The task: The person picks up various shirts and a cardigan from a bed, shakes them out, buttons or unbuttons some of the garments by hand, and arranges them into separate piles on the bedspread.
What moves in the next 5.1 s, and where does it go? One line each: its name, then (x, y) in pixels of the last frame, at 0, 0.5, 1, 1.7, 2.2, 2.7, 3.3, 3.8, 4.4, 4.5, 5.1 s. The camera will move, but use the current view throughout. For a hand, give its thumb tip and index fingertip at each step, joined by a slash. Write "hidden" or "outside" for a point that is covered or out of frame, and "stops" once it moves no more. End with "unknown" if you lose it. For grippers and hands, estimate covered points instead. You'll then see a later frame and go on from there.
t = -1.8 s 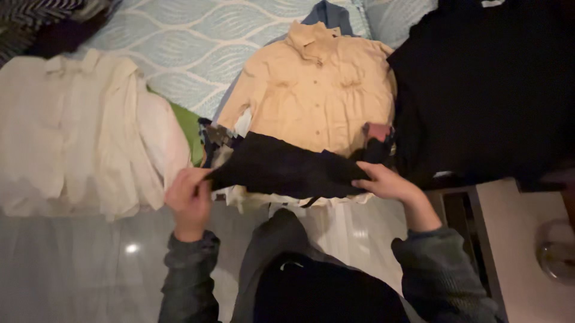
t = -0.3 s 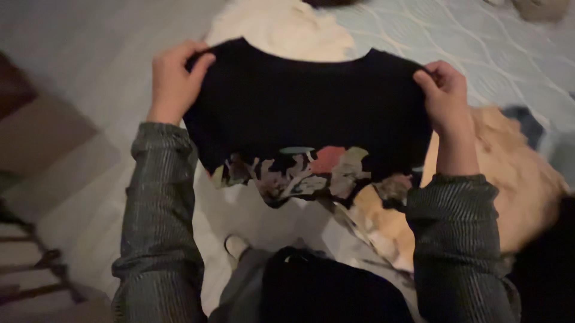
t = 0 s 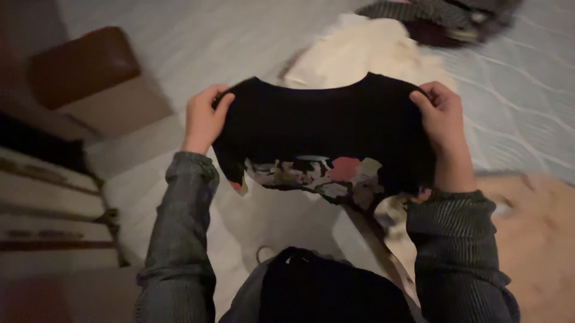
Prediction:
black sweater with colorful print: (319, 139) (254, 82) (246, 20) outside outside (363, 5) (356, 52) (361, 67) (403, 75) stops
left hand: (231, 95)/(227, 90) (165, 40)/(160, 38) outside outside outside outside outside (368, 24)/(386, 28) (351, 39)/(368, 43) (352, 44)/(370, 43) (282, 58)/(304, 65)
right hand: (413, 94)/(415, 96) (325, 25)/(326, 24) outside outside outside outside (401, 49)/(399, 55) (364, 42)/(372, 48) (310, 65)/(324, 76) (302, 66)/(310, 80) (205, 61)/(185, 71)

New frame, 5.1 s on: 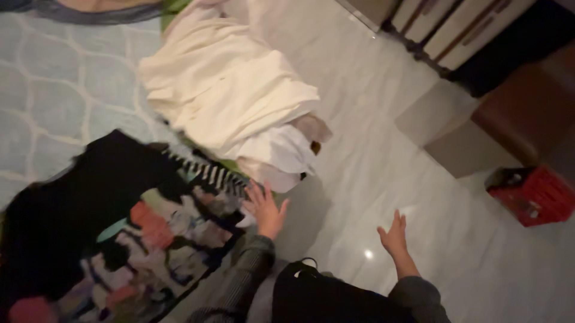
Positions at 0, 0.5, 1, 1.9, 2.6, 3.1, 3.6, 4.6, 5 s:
peach button-up shirt: (90, 4) (90, 4) (90, 4) (90, 4) (90, 4) outside outside outside outside
left hand: (286, 201)/(263, 180) (358, 127)/(341, 98) (436, 36)/(427, 3) outside outside outside outside outside outside
right hand: (375, 224)/(399, 204) (402, 139)/(423, 117) (455, 51)/(473, 28) outside outside outside outside outside outside

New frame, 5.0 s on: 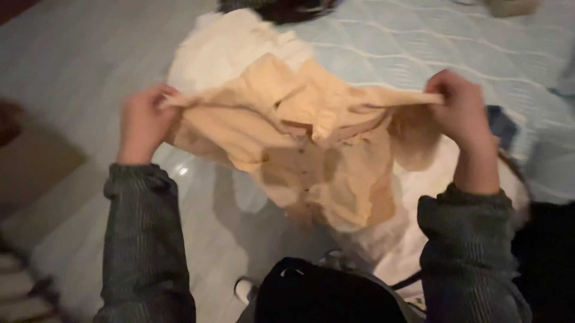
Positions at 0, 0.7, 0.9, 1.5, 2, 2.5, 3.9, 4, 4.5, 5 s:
peach button-up shirt: (305, 153) (130, 174) (177, 151) (173, 129) (187, 125) (225, 99) (243, 68) stops
pastel color-block shirt: (422, 202) (422, 202) (422, 202) (422, 202) (422, 202) (422, 202) (422, 202) (422, 202) (422, 202) (509, 130)
left hand: (171, 99)/(172, 91) (4, 140)/(4, 135) (51, 145)/(55, 137) (22, 80)/(25, 84) (74, 20)/(84, 27) outside (237, 97)/(231, 74) (259, 103)/(255, 79) (371, 116)/(375, 112) (405, 127)/(404, 125)
right hand: (432, 97)/(430, 91) (224, 149)/(219, 144) (235, 88)/(231, 86) (230, 81)/(229, 79) (223, 97)/(230, 106) (274, 44)/(291, 33) (256, 206)/(272, 208) (268, 223)/(285, 225) (387, 237)/(403, 240) (496, 217)/(504, 216)

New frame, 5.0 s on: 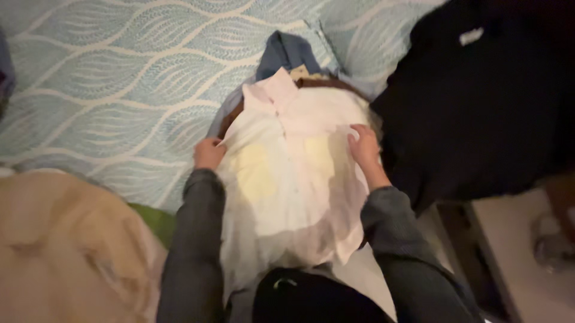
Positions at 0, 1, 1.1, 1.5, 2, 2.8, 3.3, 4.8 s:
pastel color-block shirt: (292, 170) (287, 207) (254, 220) outside outside outside outside outside
left hand: (224, 146)/(221, 142) (133, 194)/(130, 189) (69, 244)/(65, 239) outside outside outside outside outside
right hand: (350, 137)/(353, 129) (350, 128)/(347, 127) (335, 104)/(335, 104) (144, 183)/(153, 172) outside outside outside (41, 204)/(36, 186)

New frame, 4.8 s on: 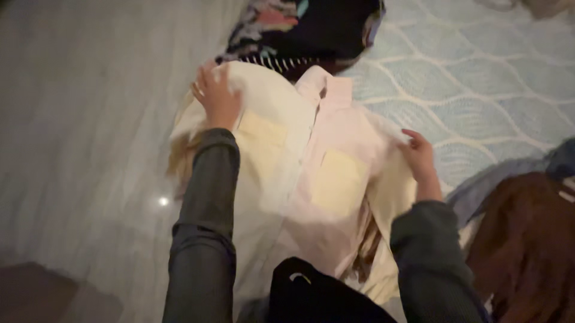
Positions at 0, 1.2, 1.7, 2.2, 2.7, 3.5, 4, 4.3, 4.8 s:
pastel color-block shirt: (296, 170) (307, 138) stops
brown blouse: (526, 247) (526, 247) (526, 247) (526, 247) outside outside outside outside outside
left hand: (240, 88)/(227, 63) (250, 225)/(255, 195) (389, 227)/(385, 214) (468, 232)/(467, 221) (505, 176)/(489, 165) outside outside outside outside/(487, 318)
right hand: (398, 145)/(402, 131) (325, 277)/(342, 253) outside outside outside outside outside/(573, 262) outside outside

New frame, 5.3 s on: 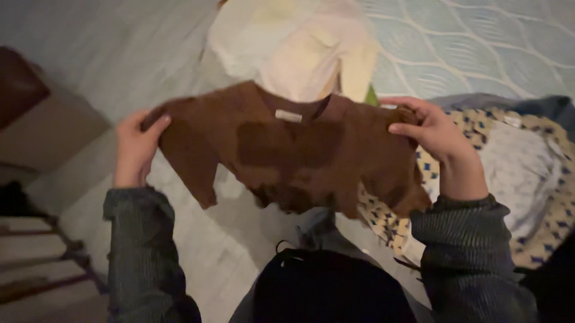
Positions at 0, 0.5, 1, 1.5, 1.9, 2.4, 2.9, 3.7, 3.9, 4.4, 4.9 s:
brown blouse: (287, 153) (227, 109) (252, 62) (284, 88) (285, 76) stops
beige and blue dotted shirt: (508, 175) (508, 175) (508, 175) (508, 175) (508, 175) (508, 175) (508, 175) (537, 205) (537, 213) (542, 219) (544, 212)
left hand: (171, 121)/(169, 117) (97, 54)/(98, 53) outside (264, 66)/(271, 45) (264, 76)/(270, 53) (326, 102)/(332, 73) (415, 192)/(424, 181) (484, 190)/(479, 183) (486, 194)/(479, 184) (528, 185)/(519, 184) (515, 245)/(502, 220)
right hand: (390, 131)/(381, 112) (315, 92)/(314, 89) (334, 9)/(336, 12) (277, 79)/(293, 62) (271, 77)/(288, 61) (353, 166)/(378, 152) (480, 275)/(496, 283) (464, 252)/(463, 251) (507, 243)/(510, 239) (492, 237)/(490, 239) (542, 219)/(551, 218)

